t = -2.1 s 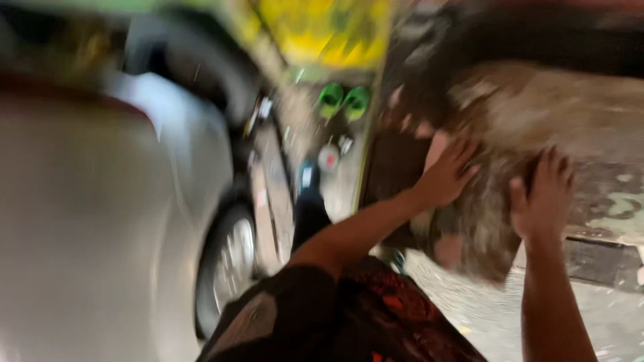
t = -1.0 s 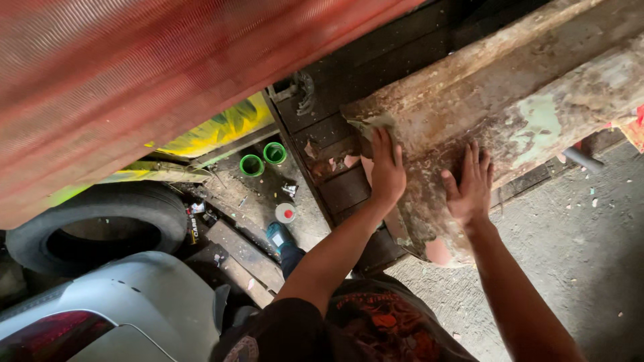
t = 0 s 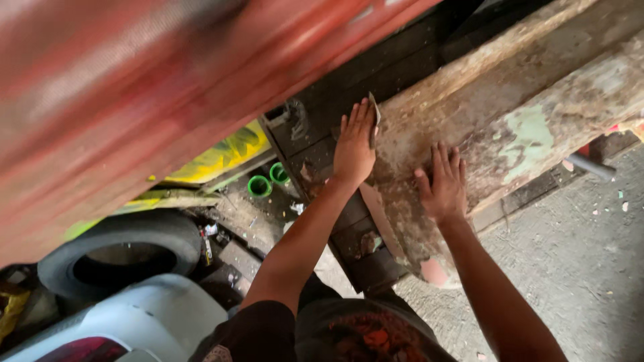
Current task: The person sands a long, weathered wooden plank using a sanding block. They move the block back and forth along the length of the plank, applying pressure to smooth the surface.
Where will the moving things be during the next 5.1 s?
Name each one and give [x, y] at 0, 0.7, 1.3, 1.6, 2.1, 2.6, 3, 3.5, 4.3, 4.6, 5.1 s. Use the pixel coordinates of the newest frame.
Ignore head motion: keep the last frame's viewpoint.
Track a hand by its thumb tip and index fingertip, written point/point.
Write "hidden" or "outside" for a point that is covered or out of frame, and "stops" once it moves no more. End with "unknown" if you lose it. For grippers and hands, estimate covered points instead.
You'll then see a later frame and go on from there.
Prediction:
folded sandpaper pad: [372, 117] [359, 114] [374, 123] [383, 120] [397, 181] [397, 170] [397, 174] [406, 201] [406, 218] [400, 188] [409, 198]
left hand: [374, 125]/[368, 101] [362, 154]/[370, 120] [373, 140]/[385, 114] [379, 147]/[390, 121] [399, 199]/[411, 162] [412, 204]/[407, 173] [414, 209]/[408, 181] [424, 211]/[411, 184] [427, 227]/[417, 201] [424, 208]/[414, 183] [423, 208]/[422, 176]
right hand: [416, 168]/[436, 142] [412, 164]/[432, 138] [411, 164]/[430, 139] [412, 164]/[431, 139] [423, 164]/[429, 143] [432, 182]/[433, 153] [434, 179]/[433, 153] [436, 179]/[434, 153] [434, 177]/[432, 155] [434, 177]/[434, 153] [434, 171]/[437, 147]

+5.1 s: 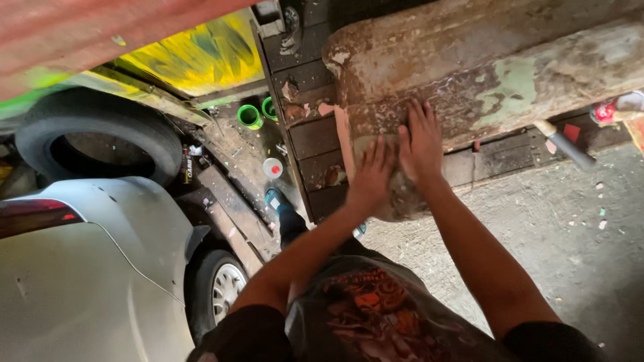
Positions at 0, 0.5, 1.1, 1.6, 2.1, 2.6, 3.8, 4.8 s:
folded sandpaper pad: [375, 154] [369, 134] [367, 119] [367, 120] [370, 137] [374, 141] [373, 113] [372, 136]
left hand: [387, 167]/[391, 134] [373, 155]/[385, 125] [371, 147]/[379, 114] [379, 146]/[382, 109] [379, 162]/[388, 128] [381, 161]/[390, 125] [384, 145]/[387, 114] [385, 163]/[393, 127]
right hand: [401, 127]/[411, 105] [403, 137]/[409, 111] [403, 133]/[414, 109] [394, 134]/[411, 110] [408, 129]/[423, 102] [409, 129]/[423, 102] stops

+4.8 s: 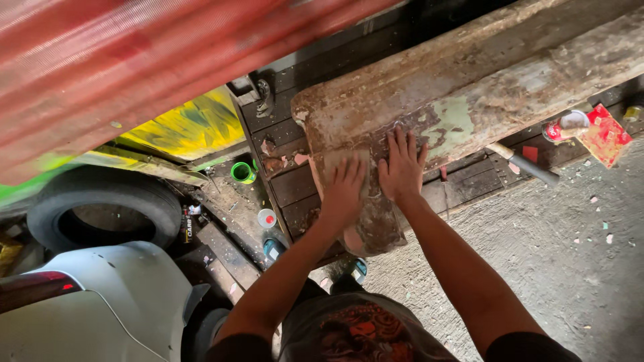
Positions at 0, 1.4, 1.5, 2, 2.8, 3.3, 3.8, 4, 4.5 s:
folded sandpaper pad: [347, 169] [354, 193] [350, 176] [347, 150] [356, 155] [350, 160] [364, 197] [365, 212] [339, 173]
left hand: [362, 192]/[364, 159] [365, 206]/[375, 176] [358, 203]/[365, 177] [360, 171]/[361, 145] [367, 180]/[369, 150] [363, 184]/[366, 154] [372, 217]/[382, 188] [376, 237]/[380, 207] [348, 190]/[355, 168]

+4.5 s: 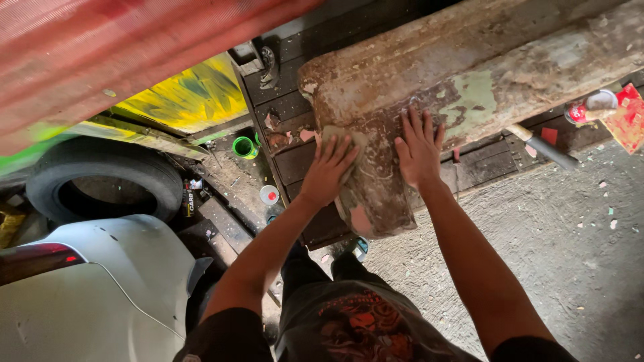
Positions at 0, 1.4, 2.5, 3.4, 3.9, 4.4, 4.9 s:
folded sandpaper pad: [342, 148] [372, 150] [353, 124] [346, 116] [355, 122] [356, 121] [355, 137]
left hand: [351, 167]/[360, 143] [375, 165]/[390, 136] [358, 149]/[367, 115] [363, 142]/[361, 103] [361, 151]/[369, 120] stops
right hand: [398, 137]/[405, 112] [401, 119]/[413, 94] [394, 122]/[407, 91] [395, 112]/[396, 87] [396, 109]/[394, 86] [395, 112]/[391, 89] [392, 115]/[390, 92]

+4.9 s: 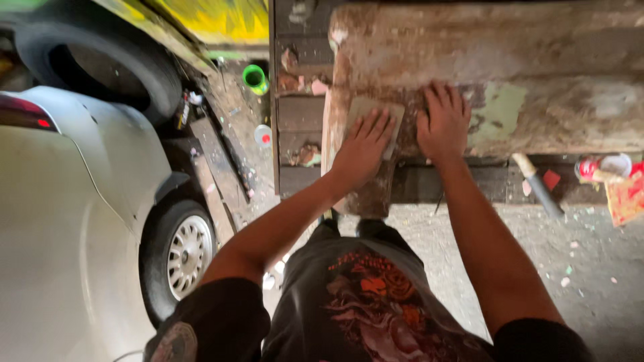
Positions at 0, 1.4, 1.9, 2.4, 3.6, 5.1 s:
folded sandpaper pad: [374, 123] [375, 97] [370, 94] [373, 102] [382, 118] [370, 93]
left hand: [378, 136]/[394, 106] [376, 133]/[390, 98] [373, 123]/[389, 89] [379, 123]/[393, 88] [382, 140]/[400, 110] [385, 112]/[387, 79]
right hand: [421, 114]/[427, 89] [428, 113]/[432, 88] [430, 112]/[432, 90] [432, 114]/[435, 89] [434, 115]/[435, 92] [416, 120]/[419, 91]

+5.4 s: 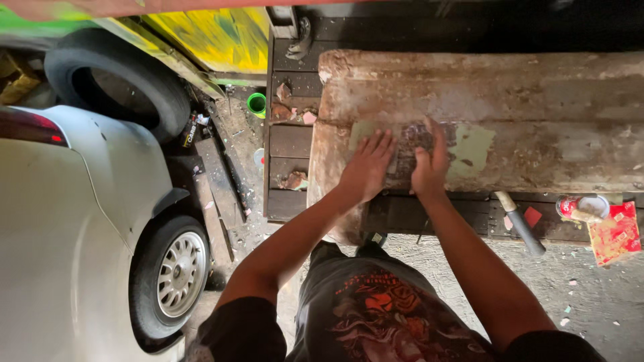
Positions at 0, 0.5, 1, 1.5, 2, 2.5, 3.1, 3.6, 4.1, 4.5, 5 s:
folded sandpaper pad: [374, 141] [378, 127] [380, 129] [420, 108] [455, 132] [467, 143] [416, 157] [417, 167] [435, 161] [425, 167] [433, 162]
left hand: [377, 158]/[392, 128] [367, 161]/[381, 144] [336, 142]/[336, 119] [337, 138]/[322, 121] [336, 135]/[319, 118] [361, 145]/[355, 119] [366, 140]/[358, 117] [366, 139]/[356, 117] [367, 141]/[359, 118] [371, 142]/[361, 116] [376, 144]/[365, 115]
right hand: [421, 149]/[428, 119] [399, 157]/[399, 129] [390, 142]/[376, 116] [415, 124]/[412, 103] [441, 144]/[443, 118] [453, 162]/[455, 136] [421, 184]/[412, 161] [421, 187]/[410, 169] [442, 181]/[437, 159] [436, 193]/[427, 174] [445, 190]/[436, 169]

